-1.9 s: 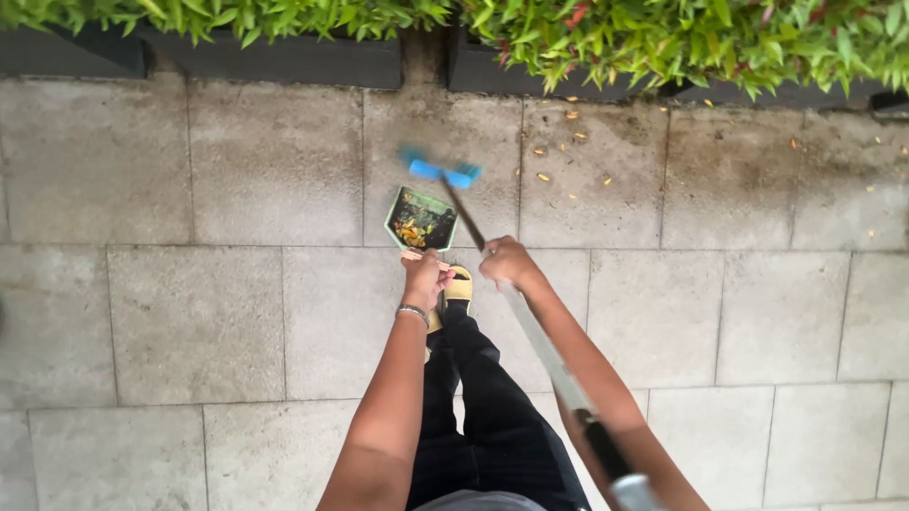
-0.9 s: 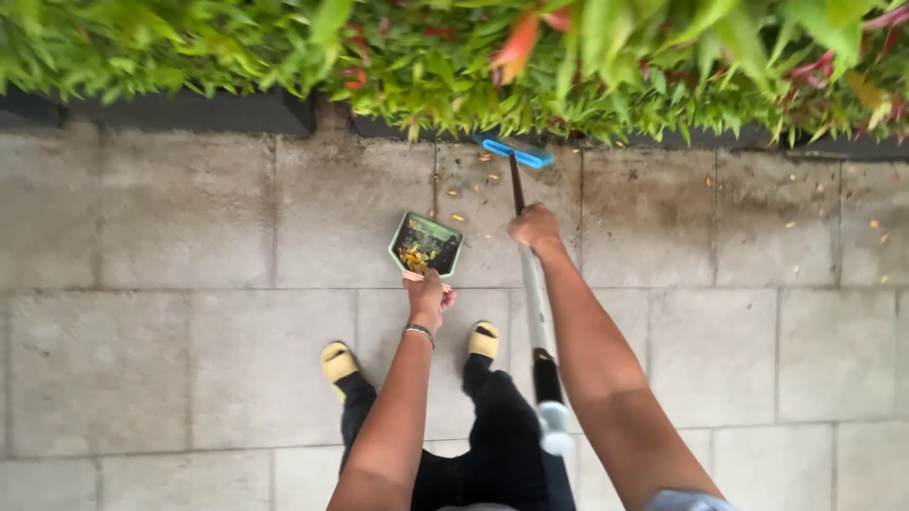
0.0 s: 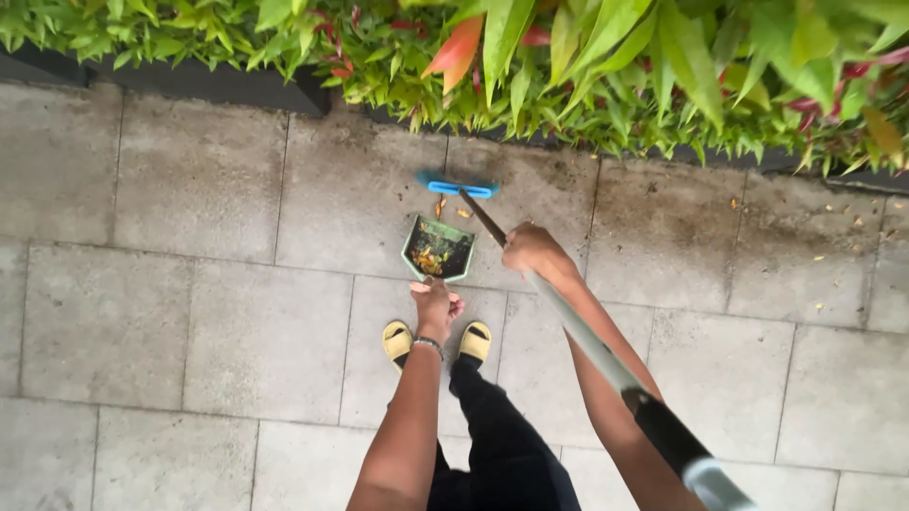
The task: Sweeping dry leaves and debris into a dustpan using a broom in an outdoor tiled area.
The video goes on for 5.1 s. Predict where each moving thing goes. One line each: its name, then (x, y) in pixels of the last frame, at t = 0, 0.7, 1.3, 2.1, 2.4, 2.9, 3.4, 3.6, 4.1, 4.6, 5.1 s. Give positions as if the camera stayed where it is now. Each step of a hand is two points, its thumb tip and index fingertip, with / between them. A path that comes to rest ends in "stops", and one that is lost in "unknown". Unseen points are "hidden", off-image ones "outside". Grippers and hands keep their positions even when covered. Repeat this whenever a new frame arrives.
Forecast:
long-handled broom with blue head: (493, 230) (496, 201) (495, 216) (516, 235) (496, 245) (465, 214) (420, 254) (392, 264) (419, 279) (465, 256) (472, 227)
green long-handled dustpan: (438, 250) (436, 248) (437, 244) (436, 246) (438, 246) (419, 260) (382, 296) (381, 297) (393, 296) (410, 273) (413, 267)
left hand: (439, 284)/(433, 284) (443, 280)/(431, 280) (445, 278)/(434, 278) (449, 279)/(432, 279) (446, 279)/(435, 279) (407, 300)/(405, 300) (387, 326)/(385, 326) (386, 325)/(385, 325) (399, 321)/(396, 321) (414, 312)/(410, 309) (425, 302)/(413, 299)
right hand: (499, 261)/(507, 248) (499, 238)/(503, 219) (513, 251)/(510, 239) (530, 270)/(525, 242) (505, 284)/(503, 256) (473, 250)/(476, 224) (440, 283)/(446, 272) (418, 310)/(420, 303) (437, 323)/(442, 318) (471, 294)/(475, 274) (481, 269)/(486, 239)

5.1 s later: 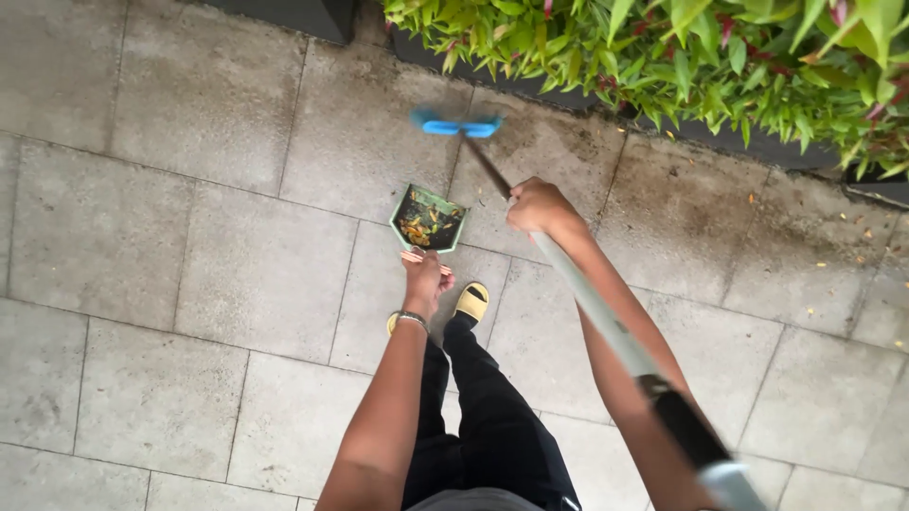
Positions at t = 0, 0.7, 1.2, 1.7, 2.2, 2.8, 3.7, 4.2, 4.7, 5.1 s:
long-handled broom with blue head: (501, 185) (504, 200) (498, 227) (501, 233) (513, 272) (428, 272) (489, 306) (461, 291) (458, 279) (507, 327)
green long-handled dustpan: (428, 220) (439, 217) (437, 217) (438, 224) (436, 237) (398, 283) (432, 279) (424, 274) (426, 280) (443, 295)
left hand: (436, 257)/(423, 253) (442, 256)/(441, 254) (442, 253)/(426, 250) (443, 264)/(429, 256) (429, 268)/(423, 269) (401, 313)/(400, 312) (441, 308)/(433, 302) (445, 300)/(435, 300) (438, 314)/(427, 309) (462, 327)/(456, 320)
right hand: (506, 229)/(512, 199) (506, 240)/(511, 217) (509, 263)/(507, 237) (500, 267)/(507, 260) (518, 312)/(527, 282) (442, 316)/(446, 303) (511, 336)/(504, 324) (468, 334)/(478, 312) (465, 327)/(470, 300) (525, 372)/(523, 336)

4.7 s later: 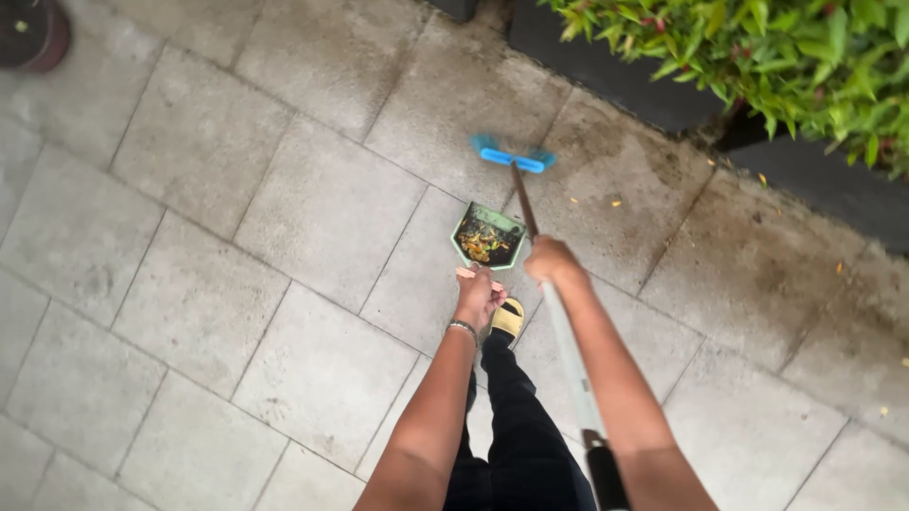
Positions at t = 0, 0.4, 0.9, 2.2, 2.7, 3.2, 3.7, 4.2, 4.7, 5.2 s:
long-handled broom with blue head: (530, 223) (567, 281) (690, 245) (813, 246) (825, 173) (802, 194) (813, 172) (811, 192) (808, 244) (835, 235)
green long-handled dustpan: (487, 237) (501, 253) (589, 243) (674, 227) (738, 221) (729, 223) (723, 221) (729, 219) (713, 229) (707, 228)
left hand: (490, 271)/(479, 268) (511, 289)/(506, 283) (572, 277)/(562, 274) (675, 248)/(655, 243) (721, 237)/(710, 238) (734, 245)/(719, 247) (729, 249)/(715, 251) (734, 247)/(724, 250) (713, 260)/(690, 259) (711, 258)/(693, 255)
right hand: (526, 269)/(533, 251) (576, 327)/(579, 299) (681, 281)/(687, 262) (799, 277)/(792, 284) (809, 196)/(810, 187) (789, 212)/(795, 216) (797, 188)/(797, 198) (795, 209)/(787, 213) (804, 278)/(796, 259) (839, 278)/(826, 254)

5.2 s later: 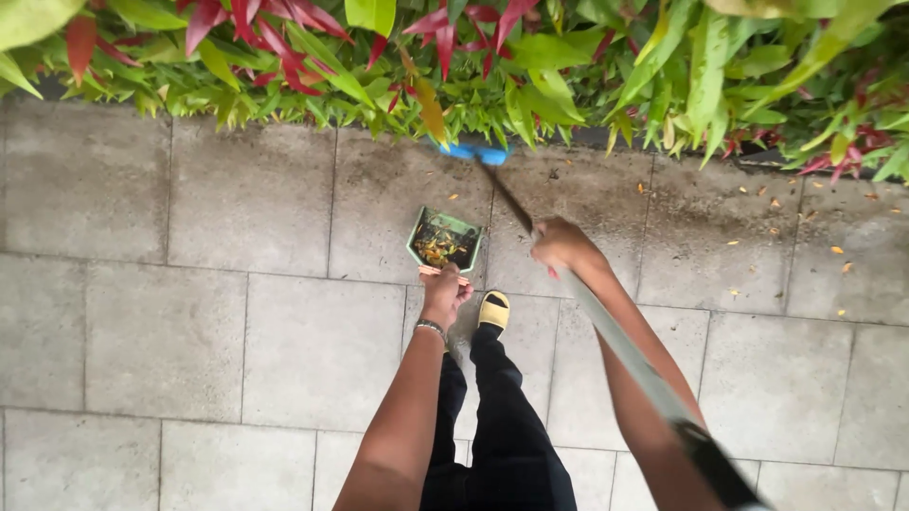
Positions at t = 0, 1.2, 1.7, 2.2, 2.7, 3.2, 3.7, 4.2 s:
long-handled broom with blue head: (523, 217) (499, 235) (448, 293) (360, 291) (353, 375) (501, 319) (612, 226) (633, 217)
green long-handled dustpan: (445, 241) (438, 252) (413, 290) (376, 320) (334, 384) (401, 320) (521, 284) (532, 275)
left hand: (457, 269)/(447, 270) (433, 285)/(428, 290) (418, 312)/(417, 317) (370, 373)/(372, 371) (353, 405)/(351, 403) (425, 351)/(414, 347) (528, 316)/(522, 313) (546, 309)/(530, 306)
right hand: (534, 258)/(530, 233) (518, 271)/(510, 255) (476, 313)/(481, 315) (385, 316)/(383, 289) (377, 380)/(384, 376) (516, 369)/(513, 330) (611, 264)/(620, 242) (641, 262)/(641, 237)

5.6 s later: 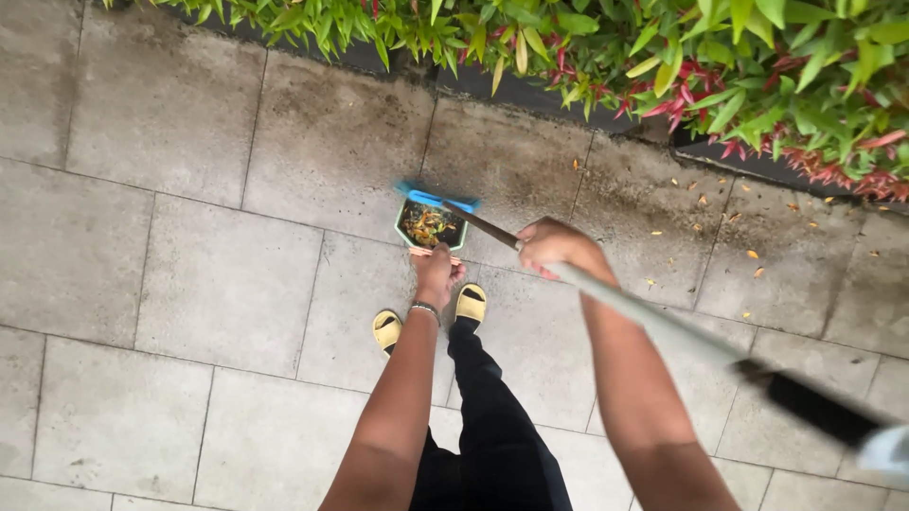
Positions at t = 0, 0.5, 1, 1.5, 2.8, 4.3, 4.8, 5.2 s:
long-handled broom with blue head: (504, 237) (481, 185) (480, 249) (625, 256) (733, 305) (844, 246) (813, 249) (798, 223)
green long-handled dustpan: (432, 224) (417, 235) (407, 249) (502, 248) (599, 267) (680, 243) (684, 246) (686, 263)
left hand: (446, 249)/(442, 249) (405, 272)/(399, 273) (417, 283)/(415, 281) (515, 282)/(502, 281) (624, 296)/(609, 291) (699, 272)/(690, 275) (698, 276)/(689, 281) (683, 289)/(671, 289)
right hand: (527, 263)/(522, 238) (486, 230)/(487, 202) (501, 275)/(503, 276) (614, 304)/(625, 272) (756, 336)/(750, 331) (859, 275)/(839, 271) (838, 285)/(823, 276) (809, 261)/(795, 244)

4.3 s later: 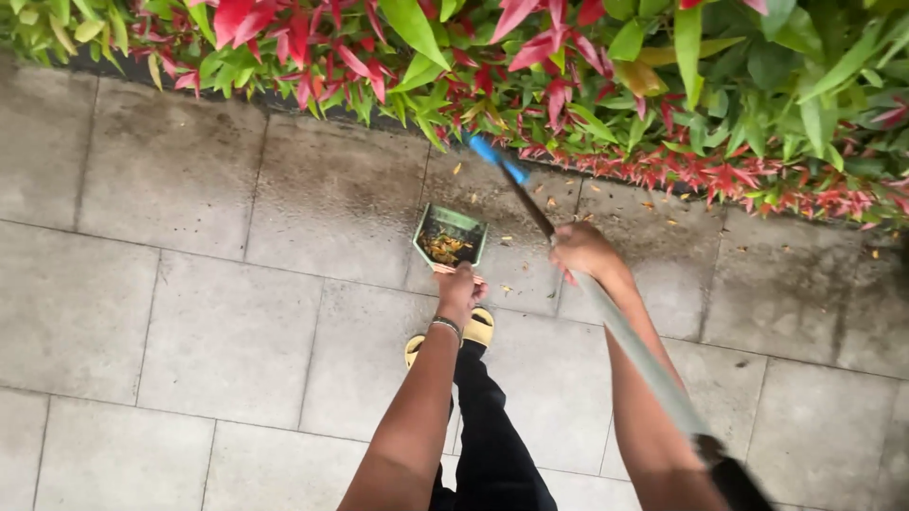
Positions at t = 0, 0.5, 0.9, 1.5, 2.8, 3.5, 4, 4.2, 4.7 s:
long-handled broom with blue head: (544, 224) (522, 230) (504, 203) (521, 232) (631, 265) (688, 315) (634, 267) (589, 291) (642, 333)
green long-handled dustpan: (449, 238) (452, 241) (441, 257) (434, 260) (539, 292) (564, 299) (553, 320) (533, 339) (528, 373)
left hand: (469, 268)/(466, 272) (466, 271)/(465, 278) (436, 285)/(431, 286) (446, 292)/(439, 292) (541, 324)/(538, 324) (573, 332)/(565, 329) (542, 363)/(537, 361) (531, 382)/(522, 380) (537, 404)/(536, 401)
right hand: (557, 253)/(549, 252) (543, 267)/(542, 259) (514, 242)/(514, 227) (539, 279)/(540, 265) (638, 296)/(638, 288) (721, 355)/(693, 328) (642, 307)/(639, 282) (609, 326)/(600, 310) (676, 374)/(671, 356)

